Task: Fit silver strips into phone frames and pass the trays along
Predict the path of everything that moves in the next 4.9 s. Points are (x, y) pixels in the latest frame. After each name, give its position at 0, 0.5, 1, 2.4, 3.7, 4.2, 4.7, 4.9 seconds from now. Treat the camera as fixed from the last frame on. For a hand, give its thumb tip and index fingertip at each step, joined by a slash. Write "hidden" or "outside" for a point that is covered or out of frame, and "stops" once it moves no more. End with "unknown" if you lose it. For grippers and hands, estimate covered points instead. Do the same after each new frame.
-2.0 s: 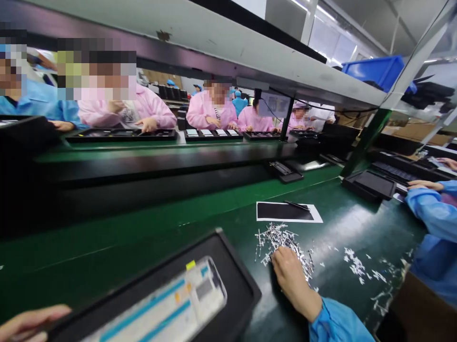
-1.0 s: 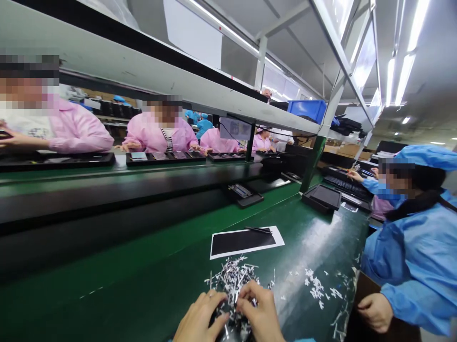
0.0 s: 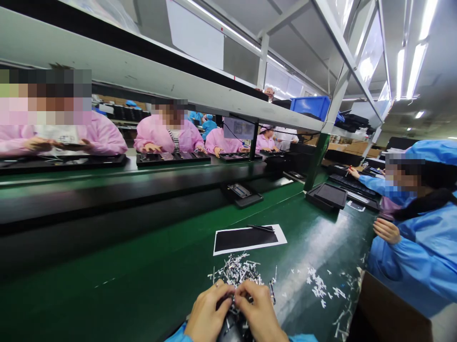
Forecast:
small silver strip: (233, 294) (235, 292) (231, 295) (206, 315) hidden hidden outside outside
left hand: (229, 297)/(239, 294) (229, 294)/(237, 291) (229, 293)/(234, 300) (209, 315)/(209, 335) unknown
right hand: (237, 298)/(232, 303) (247, 297)/(235, 299) (236, 300)/(230, 301) (237, 315)/(229, 322) unknown

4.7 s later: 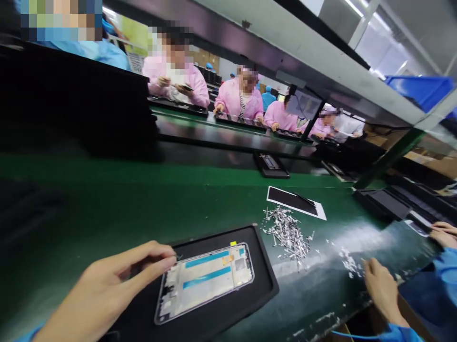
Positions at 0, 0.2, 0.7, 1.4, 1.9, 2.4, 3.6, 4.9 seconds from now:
small silver strip: (199, 248) (196, 235) (226, 248) (227, 249) (226, 249) (225, 249) hidden (220, 247)
right hand: (362, 262)/(365, 271) (326, 258)/(322, 252) (261, 267)/(255, 260) (236, 267)/(225, 272) (231, 265)/(224, 271) (231, 265)/(222, 269) (230, 263)/(222, 264) (229, 262)/(222, 261)

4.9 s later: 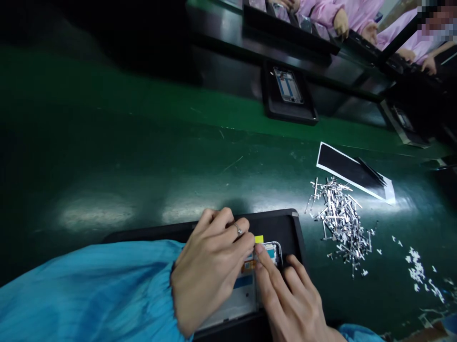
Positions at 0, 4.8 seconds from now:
right hand: (275, 295)/(258, 270) (344, 233)/(334, 238)

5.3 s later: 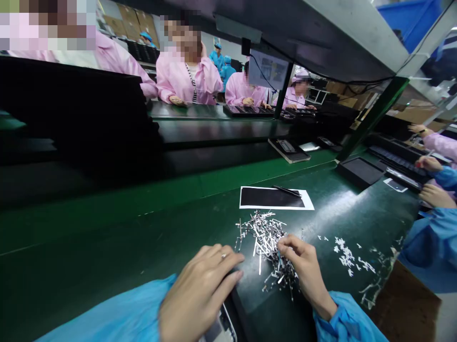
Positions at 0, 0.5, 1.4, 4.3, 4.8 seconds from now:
small silver strip: (278, 246) (278, 248) (274, 248) hidden (162, 322)
left hand: (239, 269)/(248, 262) (281, 250)/(278, 255) (273, 249)/(275, 261) unknown
right hand: (280, 244)/(279, 253) (280, 242)/(278, 247) (278, 246)/(275, 257) (343, 266)/(329, 248) outside

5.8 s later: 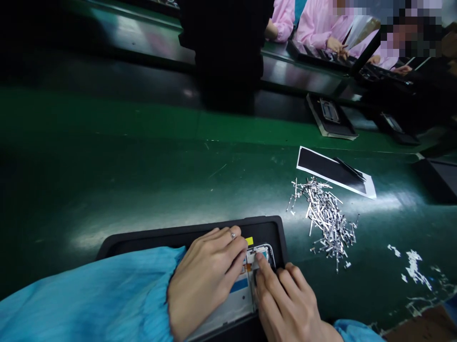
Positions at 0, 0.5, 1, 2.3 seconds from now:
left hand: (241, 245)/(246, 256) (240, 246)/(248, 256) (238, 250)/(250, 258) (232, 250)/(242, 264)
right hand: (273, 299)/(254, 282) (270, 294)/(252, 279) (268, 296)/(251, 276) (265, 289)/(251, 278)

